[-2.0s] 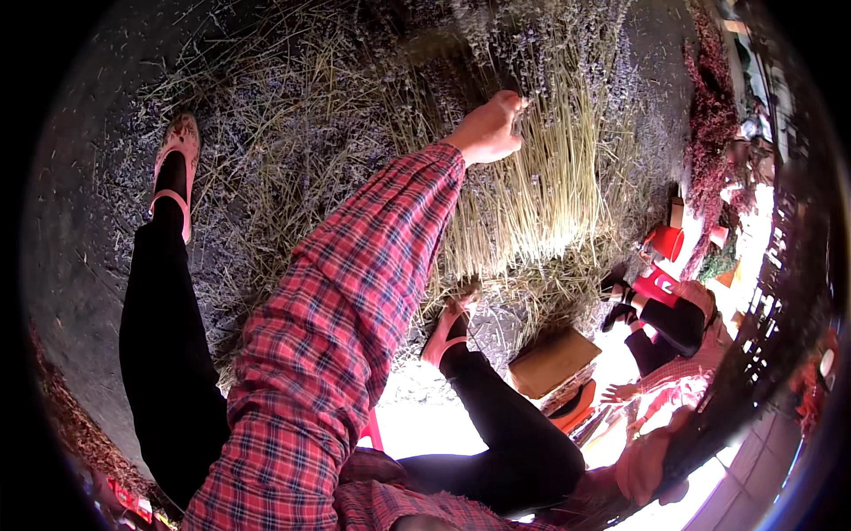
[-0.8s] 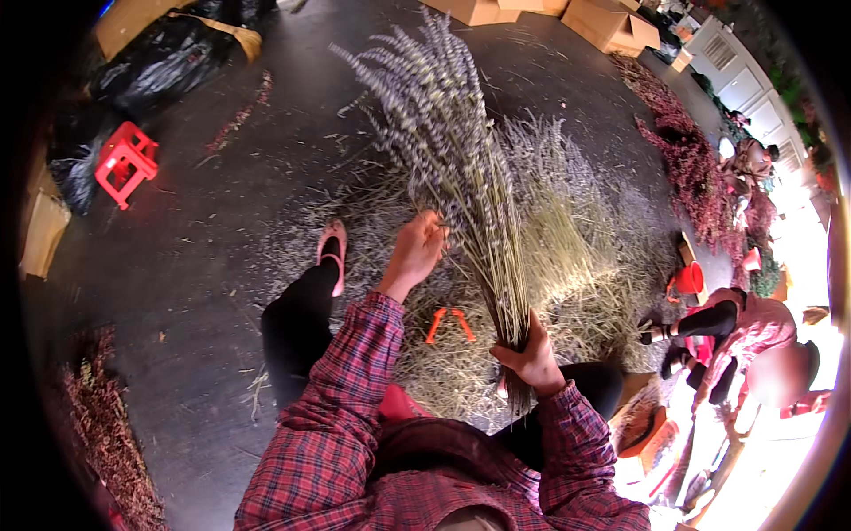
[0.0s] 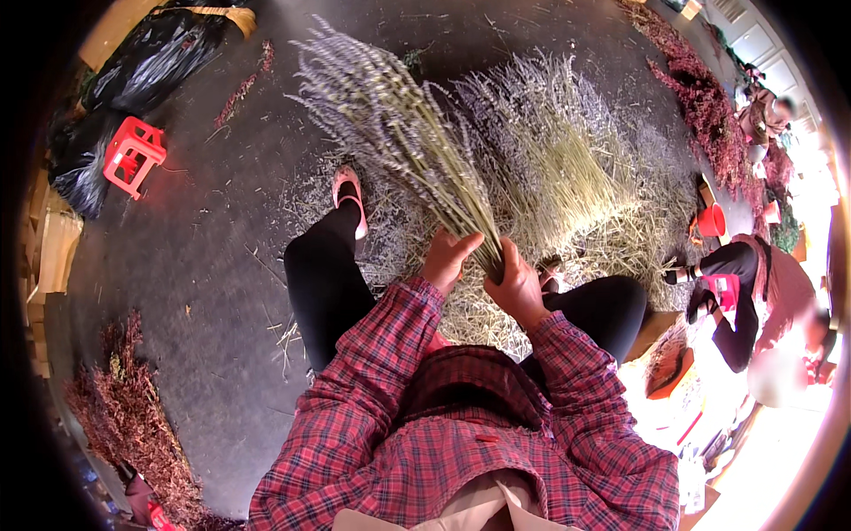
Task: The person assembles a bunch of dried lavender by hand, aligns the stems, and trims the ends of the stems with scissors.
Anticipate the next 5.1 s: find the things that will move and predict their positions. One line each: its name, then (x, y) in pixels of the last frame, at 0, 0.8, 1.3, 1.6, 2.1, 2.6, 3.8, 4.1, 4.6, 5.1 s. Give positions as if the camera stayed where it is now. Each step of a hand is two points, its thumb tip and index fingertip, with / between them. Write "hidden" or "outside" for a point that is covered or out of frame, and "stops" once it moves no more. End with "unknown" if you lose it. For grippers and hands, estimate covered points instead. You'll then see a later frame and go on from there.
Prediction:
bunch of dried lavender: (419, 159) (402, 154) (469, 177) (469, 170) (459, 163) (375, 160) (340, 125) (333, 116) (302, 117) (373, 101)
orange-handled scissors: (483, 248) (483, 248) (483, 248) (483, 248) (483, 248) (483, 248) (483, 248) (474, 248) (477, 235) (542, 226)
left hand: (478, 234)/(475, 213) (462, 226)/(464, 217) (491, 267)/(492, 246) (489, 269)/(491, 251) (481, 258)/(478, 245) (437, 205)/(436, 186) (360, 119)/(361, 112) (345, 110)/(346, 103) (358, 127)/(355, 123) (429, 161)/(427, 161)
right hand: (489, 277)/(502, 237) (492, 239)/(496, 223) (503, 214)/(498, 216) (499, 222)/(495, 223) (512, 214)/(502, 211) (459, 259)/(463, 222) (499, 266)/(505, 266) (490, 278)/(497, 274) (491, 269)/(499, 273) (529, 262)/(526, 269)

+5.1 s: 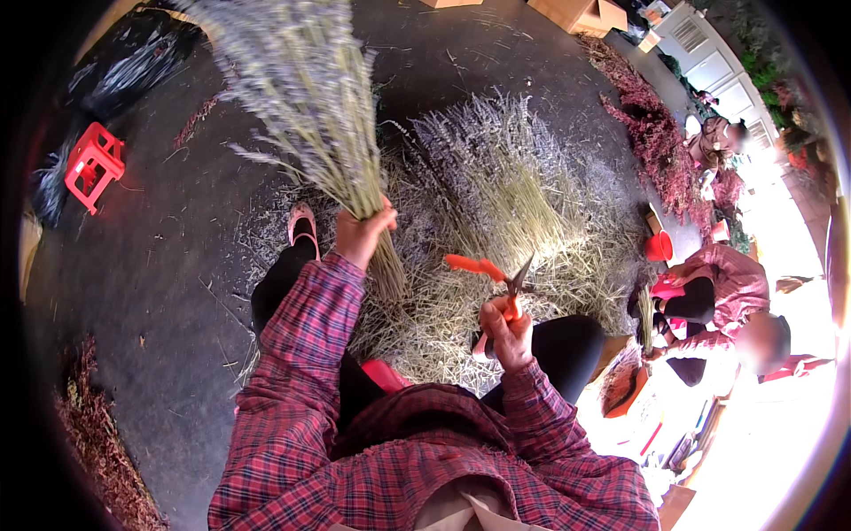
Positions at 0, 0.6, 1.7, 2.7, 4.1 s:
bunch of dried lavender: (339, 146) (381, 157) (247, 175) (263, 168) (304, 162)
orange-handled scissors: (505, 283) (477, 261) (438, 305) (419, 283) (434, 281)
left hand: (391, 210)/(388, 209) (429, 234)/(427, 231) (314, 166)/(310, 163) (335, 173)/(332, 166) (374, 188)/(377, 182)
right hand: (487, 307)/(484, 313) (463, 295)/(455, 301) (423, 323)/(424, 304) (417, 286)/(402, 282) (420, 280)/(408, 278)

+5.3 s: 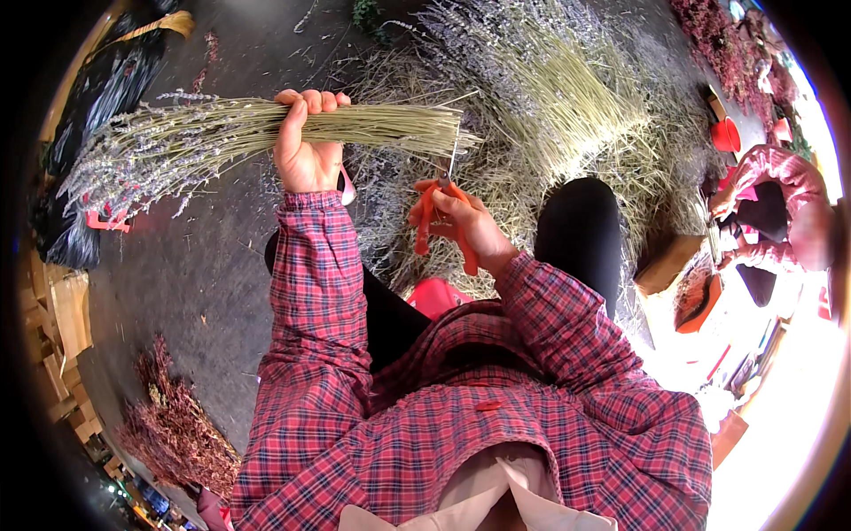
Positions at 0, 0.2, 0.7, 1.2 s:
left hand: (297, 103)/(292, 100) (306, 102)/(302, 99) (289, 97)/(287, 96) (276, 100)/(280, 100)
right hand: (440, 192)/(419, 188) (446, 187)/(422, 189) (448, 184)/(439, 194) (432, 193)/(419, 191)

